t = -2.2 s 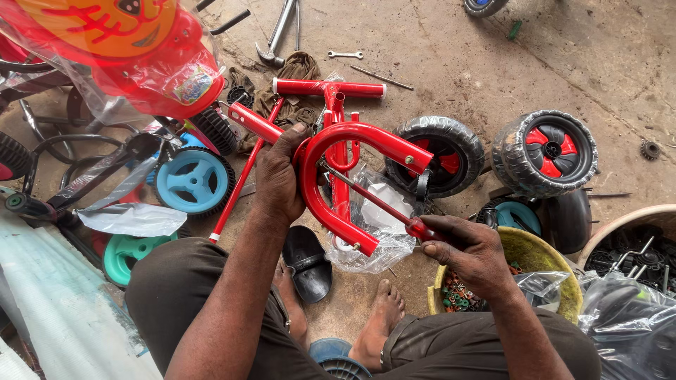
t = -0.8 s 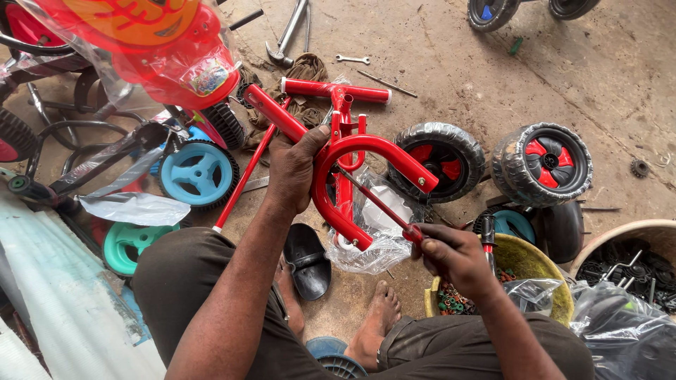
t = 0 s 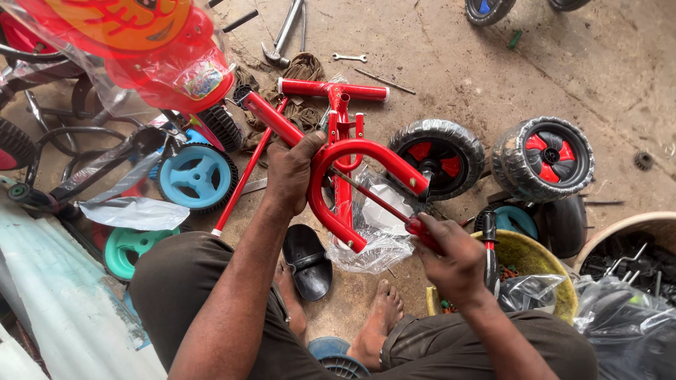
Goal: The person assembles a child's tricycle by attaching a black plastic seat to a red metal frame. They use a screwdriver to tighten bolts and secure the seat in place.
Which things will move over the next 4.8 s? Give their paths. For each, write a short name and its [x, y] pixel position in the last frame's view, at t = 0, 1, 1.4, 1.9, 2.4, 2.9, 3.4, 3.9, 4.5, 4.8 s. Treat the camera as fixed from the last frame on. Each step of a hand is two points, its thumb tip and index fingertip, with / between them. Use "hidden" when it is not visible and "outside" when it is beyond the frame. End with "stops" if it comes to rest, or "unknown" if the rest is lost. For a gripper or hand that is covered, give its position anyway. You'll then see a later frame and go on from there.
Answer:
red metal tricycle fork: [319, 160] [321, 170] [318, 159] [328, 166] [331, 170] [342, 174] [350, 181] [357, 188] stops
red-handled screwdriver: [408, 222] [407, 221] [405, 217] [407, 225] [410, 224] [419, 222] [406, 227] [409, 230] [386, 219] [438, 260]
left hand: [318, 133]/[320, 145] [320, 143]/[327, 156] [312, 138]/[313, 148] [326, 142]/[332, 152] [330, 146]/[335, 158] [339, 153]/[344, 164] [350, 159]/[353, 169] [356, 167]/[358, 176] stops
right hand: [418, 243]/[426, 216] [425, 236]/[425, 212] [419, 236]/[426, 208] [433, 247]/[418, 229] [425, 240]/[426, 205] [432, 231]/[433, 214] [404, 232]/[407, 223] [403, 226]/[414, 216] [390, 225]/[390, 217] [382, 224]/[384, 205]

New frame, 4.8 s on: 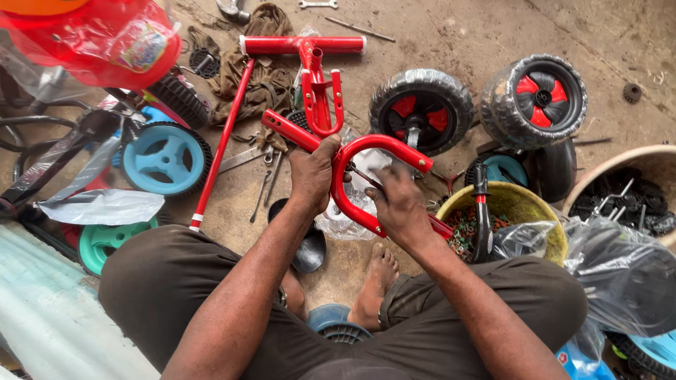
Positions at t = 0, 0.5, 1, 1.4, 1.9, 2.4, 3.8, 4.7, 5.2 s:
left hand: [337, 139]/[340, 149] [326, 139]/[331, 149] [332, 147]/[336, 155] [335, 143]/[335, 153] [331, 138]/[335, 143] [326, 143]/[328, 150] stops
right hand: [370, 192]/[371, 172] [372, 190]/[376, 179] [353, 182]/[345, 185] [353, 179]/[351, 180] [350, 176]/[349, 168] [351, 181]/[355, 181] [351, 183]/[348, 181] [348, 186]/[349, 192] [346, 185]/[344, 183]

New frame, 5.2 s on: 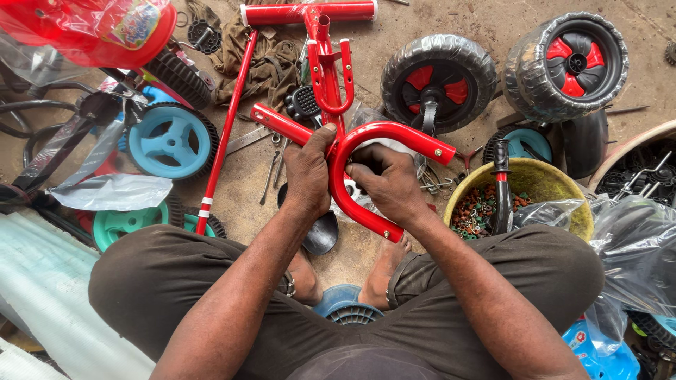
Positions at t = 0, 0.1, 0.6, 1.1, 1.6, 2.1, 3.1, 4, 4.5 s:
red metal tricycle fork: [338, 152] [337, 151] [338, 152] [342, 153] [339, 152] [341, 150] [291, 119] [262, 90] [286, 125]
black plastic mudguard-shaped seat: [320, 232] [320, 232] [320, 232] [320, 232] [320, 232] [320, 232] [320, 232] [304, 211] [431, 130]
left hand: [328, 128]/[332, 135] [326, 125]/[328, 131] [329, 127]/[334, 135] [332, 129]/[334, 137] [331, 129]/[335, 139] [333, 130]/[337, 142] [273, 95]/[277, 101] [227, 69]/[229, 69] [283, 98]/[281, 114]
right hand: [350, 168]/[349, 165] [351, 170]/[347, 171] [352, 164]/[353, 161] [354, 166]/[353, 169] [350, 168]/[349, 160] [353, 163]/[350, 166] [381, 190]/[378, 183] [298, 241]/[304, 234] [493, 162]/[473, 137]

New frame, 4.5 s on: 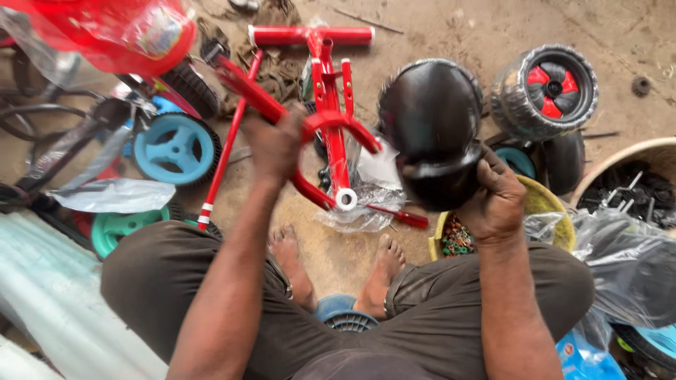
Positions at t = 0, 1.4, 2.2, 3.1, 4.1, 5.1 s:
red metal tricycle fork: [301, 127] [332, 160] [380, 130] stops
black plastic mudguard-shaped seat: [433, 134] [416, 123] [424, 129] [498, 116] [429, 90] [503, 72]
left hand: [300, 101]/[297, 117] [338, 172]/[308, 135] [404, 137]/[409, 131] [541, 200]/[544, 196] [452, 100]/[450, 100] [534, 92]/[527, 95]
right hand: [488, 163]/[470, 141] [467, 144]/[448, 131] [467, 156]/[473, 145] [478, 146]/[479, 145] [462, 102]/[466, 96] [525, 94]/[521, 96]

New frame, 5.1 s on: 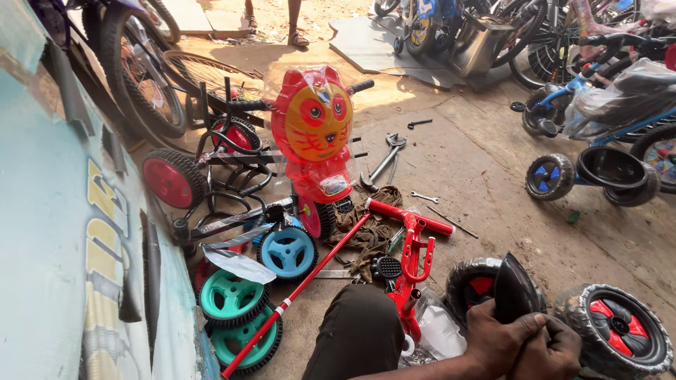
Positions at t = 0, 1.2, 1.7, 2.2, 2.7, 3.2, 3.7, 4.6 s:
black plastic mudguard-shaped seat: [518, 296] hidden hidden hidden [463, 297] [490, 303] [472, 315] [485, 327]

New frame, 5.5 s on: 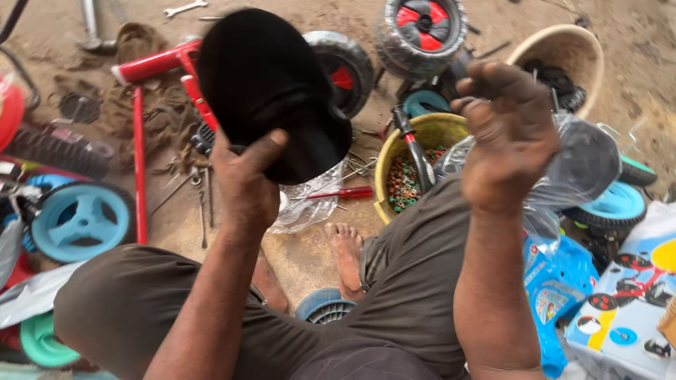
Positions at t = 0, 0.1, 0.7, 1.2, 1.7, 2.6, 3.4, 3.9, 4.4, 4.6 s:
black plastic mudguard-shaped seat: [275, 97] [288, 88] [465, 162] [500, 195] [463, 166] [459, 124] [403, 78] [393, 55] [425, 151] [440, 206]
yellow tub of small parts: [428, 169] [428, 169] [428, 169] [428, 169] [428, 169] [428, 169] [415, 273] [410, 257] [416, 204] [421, 191]
empty clear plastic bag: [473, 263] [473, 263] [473, 263] [416, 344] [452, 356] [531, 309] stops
red plastic panel with stickers: [493, 232] [493, 232] [493, 232] [421, 280] [435, 283] [474, 290] [521, 277] stops
left hand: [284, 136]/[266, 93] [298, 120]/[286, 77] [440, 123]/[452, 126] [495, 170]/[497, 173] [458, 163]/[450, 160] [448, 122]/[452, 124] [392, 82]/[396, 79] [385, 61]/[389, 56] [418, 151]/[405, 149] [424, 197]/[419, 188]
right hand: [467, 103]/[485, 73] [501, 107]/[502, 94] [464, 241]/[464, 236] [405, 286]/[414, 269] [458, 325]/[463, 312] [443, 238]/[458, 236] [418, 343]/[416, 334] [421, 323]/[412, 314] [411, 253]/[402, 249] [389, 271]/[391, 264]

